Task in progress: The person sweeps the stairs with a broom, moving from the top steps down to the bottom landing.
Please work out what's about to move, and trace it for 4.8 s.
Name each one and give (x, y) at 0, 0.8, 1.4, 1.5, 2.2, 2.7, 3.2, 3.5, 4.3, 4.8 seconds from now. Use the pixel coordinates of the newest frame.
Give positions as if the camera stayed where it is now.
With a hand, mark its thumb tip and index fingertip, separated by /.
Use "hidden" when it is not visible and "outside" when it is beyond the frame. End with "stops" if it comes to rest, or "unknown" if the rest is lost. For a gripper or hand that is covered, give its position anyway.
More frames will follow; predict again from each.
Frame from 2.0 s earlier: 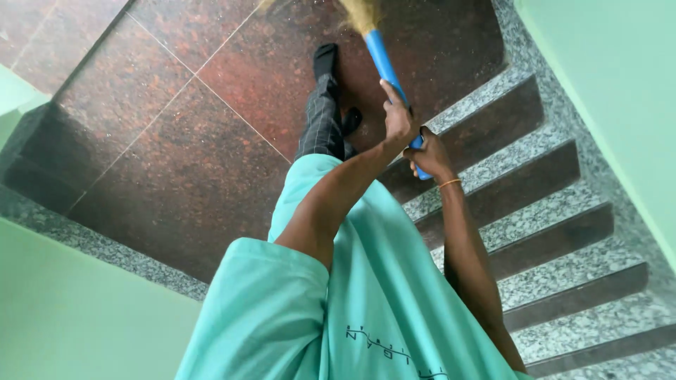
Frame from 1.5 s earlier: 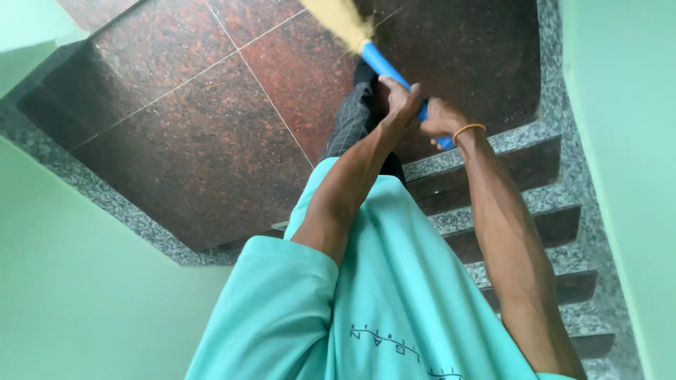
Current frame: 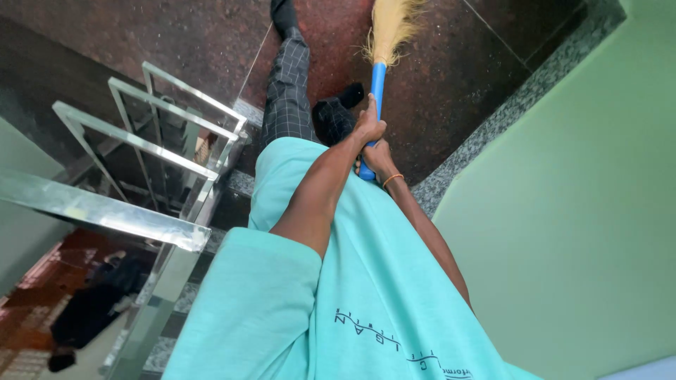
grass broom with blue handle: (379, 72) outside outside outside outside outside outside outside outside outside
left hand: (383, 121)/(368, 85) (359, 4)/outside outside outside outside outside outside outside outside outside
right hand: (358, 144)/(357, 146) (333, 45)/(340, 39) outside outside outside outside outside outside outside outside

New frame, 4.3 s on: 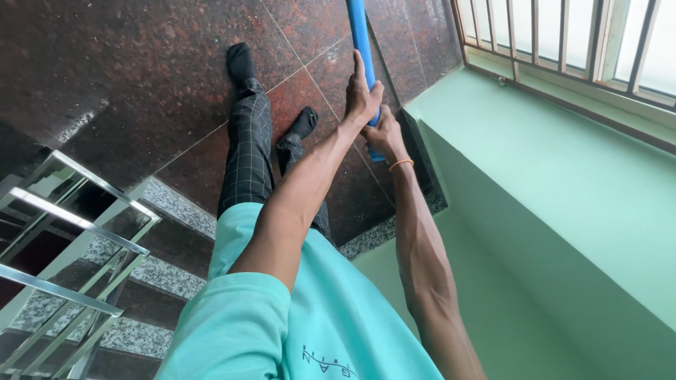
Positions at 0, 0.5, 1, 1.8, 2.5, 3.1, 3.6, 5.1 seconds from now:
grass broom with blue handle: (358, 23) (330, 111) (303, 95) (252, 13) (92, 99) outside outside outside
left hand: (379, 85)/(352, 52) (342, 161)/(324, 129) (327, 163)/(302, 131) (297, 103)/(262, 68) (177, 95)/(138, 111) outside outside/(14, 40) outside
right hand: (359, 123)/(373, 120) (321, 187)/(328, 184) (308, 200)/(318, 191) (275, 148)/(286, 136) (214, 135)/(210, 110) (72, 74)/(78, 46) (40, 53)/(49, 30) outside

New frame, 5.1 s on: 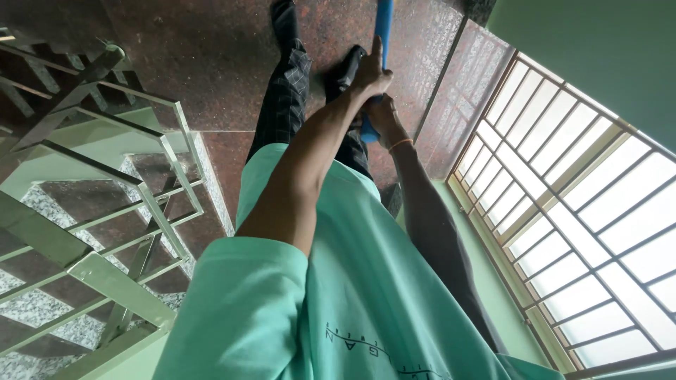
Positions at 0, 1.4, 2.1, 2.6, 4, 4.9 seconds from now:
grass broom with blue handle: (384, 19) outside outside outside outside outside
left hand: (388, 72)/(373, 32) outside outside outside outside outside
right hand: (361, 105)/(361, 106) outside outside outside outside outside

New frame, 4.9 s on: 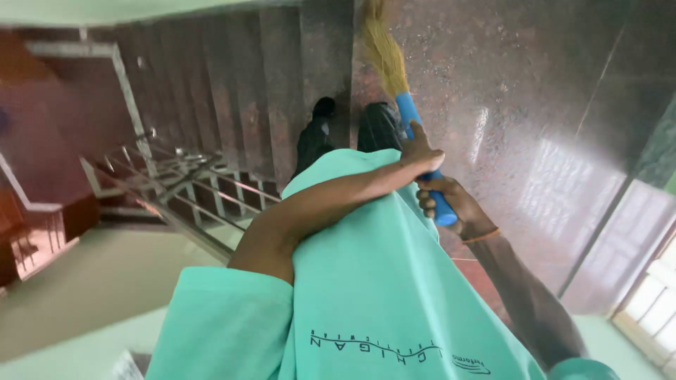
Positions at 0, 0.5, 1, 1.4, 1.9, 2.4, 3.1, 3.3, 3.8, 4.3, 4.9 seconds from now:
grass broom with blue handle: (407, 103) (384, 110) (381, 125) (369, 125) (360, 128) (332, 112) (296, 141) (285, 140) (278, 143) (267, 152) (235, 164)
left hand: (438, 151)/(407, 117) (383, 155)/(381, 120) (367, 163)/(368, 131) (349, 163)/(350, 130) (335, 164)/(341, 132) (312, 149)/(318, 115) (292, 182)/(284, 151) (282, 182)/(274, 151) (272, 177)/(266, 148) (248, 188)/(254, 159) (208, 190)/(220, 164)
right hand: (422, 185)/(419, 185) (354, 165)/(352, 167) (341, 174)/(338, 177) (322, 177)/(323, 177) (304, 172)/(311, 171) (279, 157)/(289, 156) (262, 201)/(274, 196) (255, 204)/(266, 198) (246, 193)/(258, 189) (216, 199)/(232, 196) (174, 195)/(188, 193)

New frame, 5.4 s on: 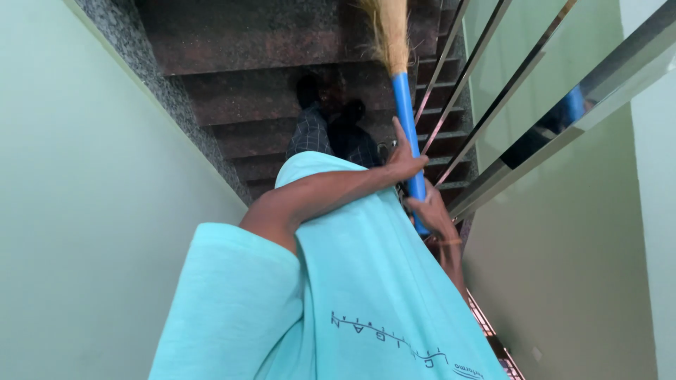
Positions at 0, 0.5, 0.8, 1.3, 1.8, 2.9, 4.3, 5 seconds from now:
grass broom with blue handle: (401, 85) (403, 93) (384, 91) (302, 121) (386, 134) (381, 154) (305, 148) (307, 176)
left hand: (426, 160)/(392, 119) (425, 162)/(396, 126) (413, 150)/(381, 122) (358, 133)/(327, 125) (413, 186)/(383, 154) (395, 196)/(373, 167) (346, 160)/(323, 155) (344, 187)/(321, 180)
right hand: (411, 203)/(413, 184) (412, 201)/(416, 183) (402, 189)/(405, 166) (375, 179)/(373, 158) (407, 220)/(411, 204) (383, 221)/(388, 214) (368, 199)/(368, 180) (368, 217)/(369, 200)

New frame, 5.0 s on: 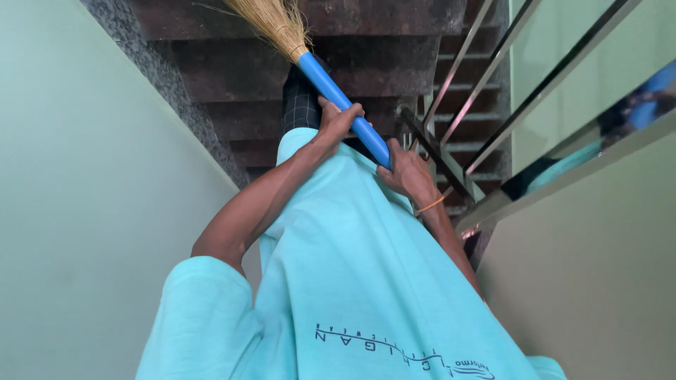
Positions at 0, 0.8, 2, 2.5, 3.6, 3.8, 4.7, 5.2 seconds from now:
grass broom with blue handle: (309, 65) (409, 167) (379, 172) (285, 136) (291, 164) (306, 154) (289, 165) (343, 200)
left hand: (360, 112)/(325, 95) (405, 213)/(392, 180) (379, 201)/(370, 173) (305, 155)/(287, 136) (322, 188)/(299, 170) (323, 180)/(304, 159) (323, 188)/(299, 173) (347, 237)/(333, 211)
right hand: (381, 171)/(392, 146) (378, 245)/(389, 237) (350, 229)/(352, 228) (289, 204)/(295, 198) (314, 238)/(321, 225) (312, 221)/(318, 211) (312, 235)/(321, 219) (339, 263)/(343, 254)

